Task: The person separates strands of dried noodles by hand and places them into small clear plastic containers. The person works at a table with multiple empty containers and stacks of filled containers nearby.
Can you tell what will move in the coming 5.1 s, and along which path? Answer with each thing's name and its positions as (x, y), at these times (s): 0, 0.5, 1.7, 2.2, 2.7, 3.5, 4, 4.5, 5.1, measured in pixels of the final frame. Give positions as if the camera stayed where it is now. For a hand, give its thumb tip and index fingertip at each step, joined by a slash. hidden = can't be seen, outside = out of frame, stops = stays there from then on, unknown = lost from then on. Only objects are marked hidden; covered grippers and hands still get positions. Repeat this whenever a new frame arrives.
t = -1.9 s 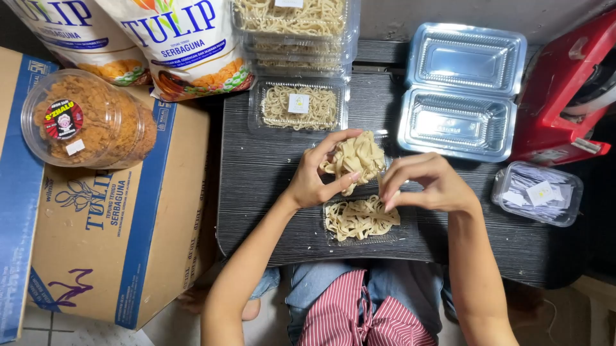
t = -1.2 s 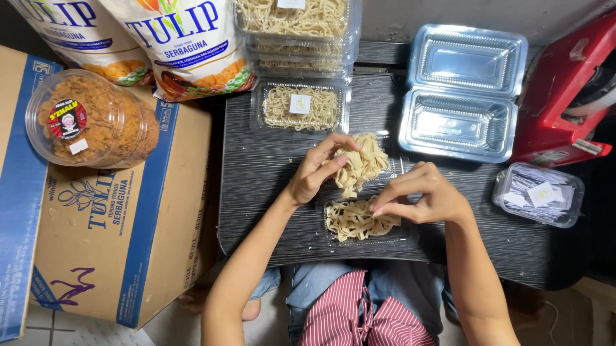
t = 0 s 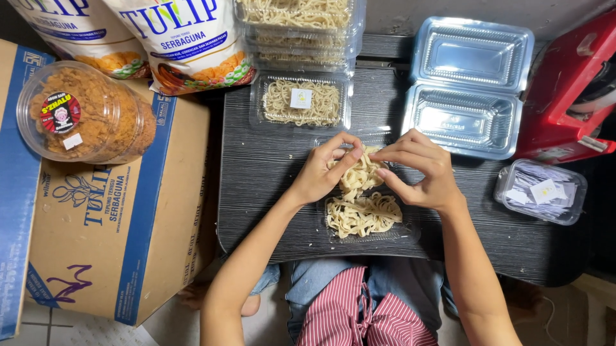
clump of flat noodles: (358, 172) (362, 175) (365, 166) (366, 169) (359, 155) (347, 140) (345, 139) (362, 147) (367, 151)
left hand: (359, 153)/(362, 151) (372, 185)/(367, 149) (372, 177)/(373, 144) (365, 165)/(372, 148) (355, 152)/(360, 139) (340, 137)/(336, 120) (327, 128)/(327, 119) (363, 170)/(354, 126) (363, 171)/(363, 133)
right hand: (376, 165)/(372, 161) (378, 158)/(379, 158) (377, 157)/(381, 158) (400, 148)/(403, 141) (404, 174)/(407, 176) (395, 194)/(390, 193) (409, 214)/(406, 213) (380, 244)/(376, 236) (373, 215)/(381, 211)

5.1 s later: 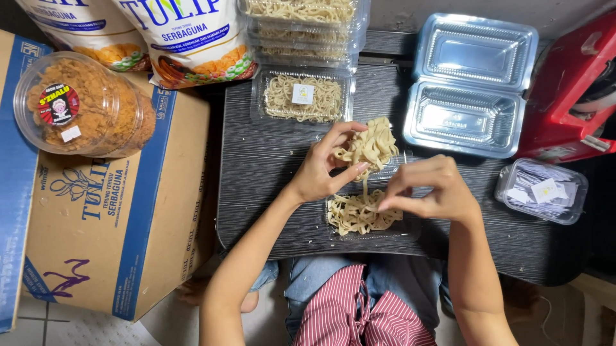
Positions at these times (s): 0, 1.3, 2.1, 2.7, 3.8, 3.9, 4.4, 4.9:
clump of flat noodles: (370, 147) (365, 145) (367, 147) (368, 149) (372, 159) (372, 160) (371, 161) (373, 154)
left hand: (365, 167)/(365, 129) (365, 158)/(367, 147) (359, 153)/(365, 146) (347, 145)/(355, 140) (351, 153)/(361, 150) (348, 152)/(360, 151) (366, 163)/(368, 159) (356, 163)/(356, 163)
right hand: (375, 211)/(383, 207) (373, 157)/(376, 151) (376, 156)/(381, 146) (391, 160)/(394, 155) (370, 162)/(372, 158) (371, 162)/(375, 157) (365, 169)/(381, 162) (389, 144)/(401, 148)

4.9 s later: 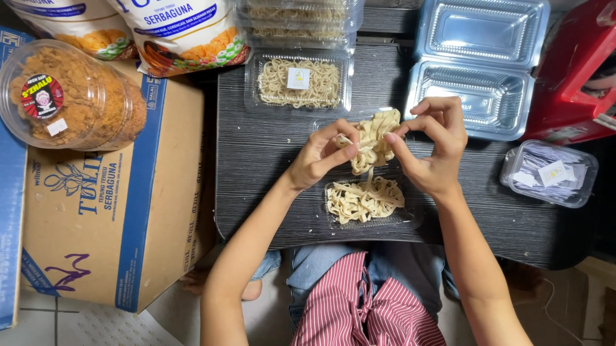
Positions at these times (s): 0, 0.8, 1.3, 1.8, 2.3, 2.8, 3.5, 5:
clump of flat noodles: (372, 140) (365, 126) (367, 127) (373, 139) (370, 133) (371, 144) (363, 132) (370, 138)
long noodle strand: hidden hidden (380, 149) (401, 133) (423, 158) (432, 122) (536, 172) (392, 197)
left hand: (355, 150)/(355, 150) (337, 134)/(334, 128) (360, 150)/(345, 137) (363, 159)/(354, 145) (368, 169)/(349, 108) (375, 168)/(381, 148) (351, 140)/(350, 135) (360, 156)/(362, 126)
right hand: (389, 129)/(402, 133) (381, 162)/(392, 144) (372, 154)/(379, 163) (411, 142)/(403, 153) (422, 171)/(408, 177) (438, 125)/(419, 132) (586, 172)/(557, 167) (388, 204)/(392, 204)

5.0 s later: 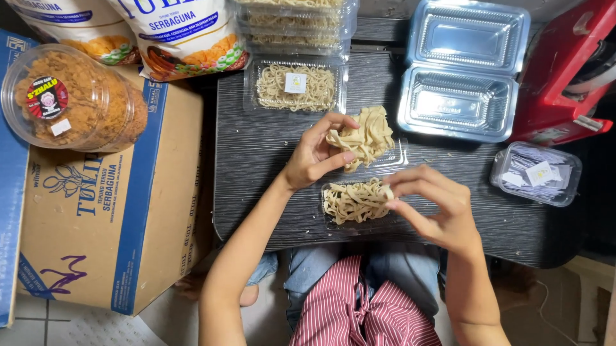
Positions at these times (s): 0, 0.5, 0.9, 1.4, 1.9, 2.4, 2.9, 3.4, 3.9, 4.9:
clump of flat noodles: (364, 138) (369, 144) (370, 151) (369, 154) (363, 151) (365, 143) (362, 138) stops
small tuft of noodles: hidden hidden hidden (408, 145) (438, 139) (425, 155) (400, 162) (384, 158) (375, 162) (374, 171)
left hand: (354, 156)/(357, 127) (358, 168)/(352, 107) (361, 173)/(362, 116) (360, 168)/(366, 129) (353, 162)/(358, 136) (369, 162)/(369, 125) (369, 154)/(369, 139) (371, 160)/(368, 162) (352, 145)/(359, 153) (375, 179)/(377, 166)
right hand: (382, 200)/(386, 200) (375, 193)/(382, 189) (390, 156)/(395, 149) (416, 143)/(414, 140) (450, 132)/(447, 129) (434, 149)/(427, 153) (413, 154)/(402, 162) (396, 157)/(390, 160) (400, 187)/(403, 175) (382, 173)/(383, 171)

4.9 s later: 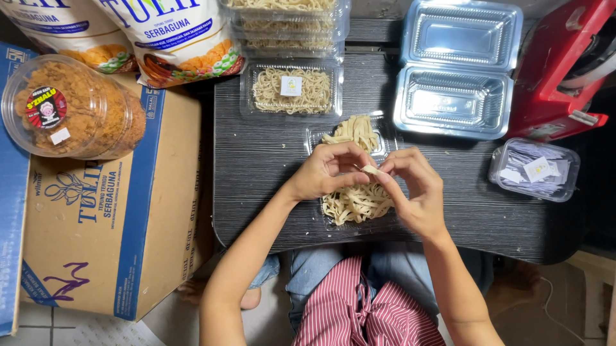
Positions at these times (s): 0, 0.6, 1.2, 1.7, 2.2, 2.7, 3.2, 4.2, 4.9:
clump of flat noodles: (353, 135) (353, 135) (353, 135) (353, 135) (356, 138) (350, 139) (349, 144) stops
small tuft of noodles: (370, 171) (375, 169) (381, 208) (381, 208) hidden hidden hidden hidden hidden
left hand: (371, 179)/(372, 166) (369, 187)/(367, 161) (369, 220)/(380, 197) (372, 214)/(382, 199) (353, 142)/(345, 136) (348, 151)/(345, 141) (346, 146)/(346, 143) (341, 133)/(342, 126) (332, 132)/(342, 127)
right hand: (378, 173)/(379, 171) (388, 169)/(383, 170) (393, 215)/(390, 214) (384, 214)/(388, 212) (379, 166)/(373, 149) (366, 146)/(366, 143) (366, 141)/(369, 142) (350, 141)/(349, 141) (347, 155)/(343, 153)

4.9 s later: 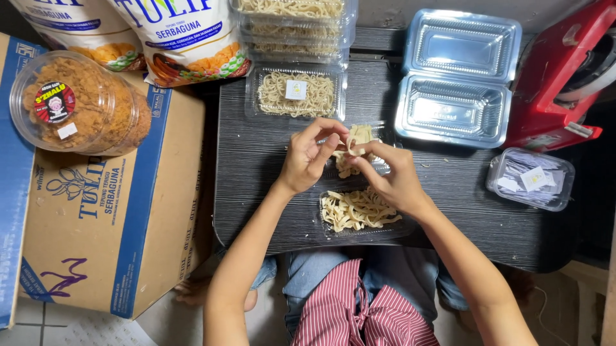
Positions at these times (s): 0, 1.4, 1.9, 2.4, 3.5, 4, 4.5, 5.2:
clump of flat noodles: (354, 151) (351, 152) (353, 153) (359, 156) (369, 150) (374, 149) (374, 162) (359, 160)
left hand: (336, 136)/(346, 132) (350, 160)/(345, 142) (348, 151)/(345, 150) (348, 144)/(349, 142) (336, 139)/(330, 118) (335, 141)/(326, 117) (340, 136)/(330, 122) (348, 156)/(354, 128)
right hand: (349, 159)/(346, 157) (355, 167)/(369, 127) (349, 167)/(372, 115) (356, 170)/(361, 127) (372, 157)/(376, 120) (374, 155)/(380, 118) (376, 163)/(369, 130) (349, 163)/(351, 137)

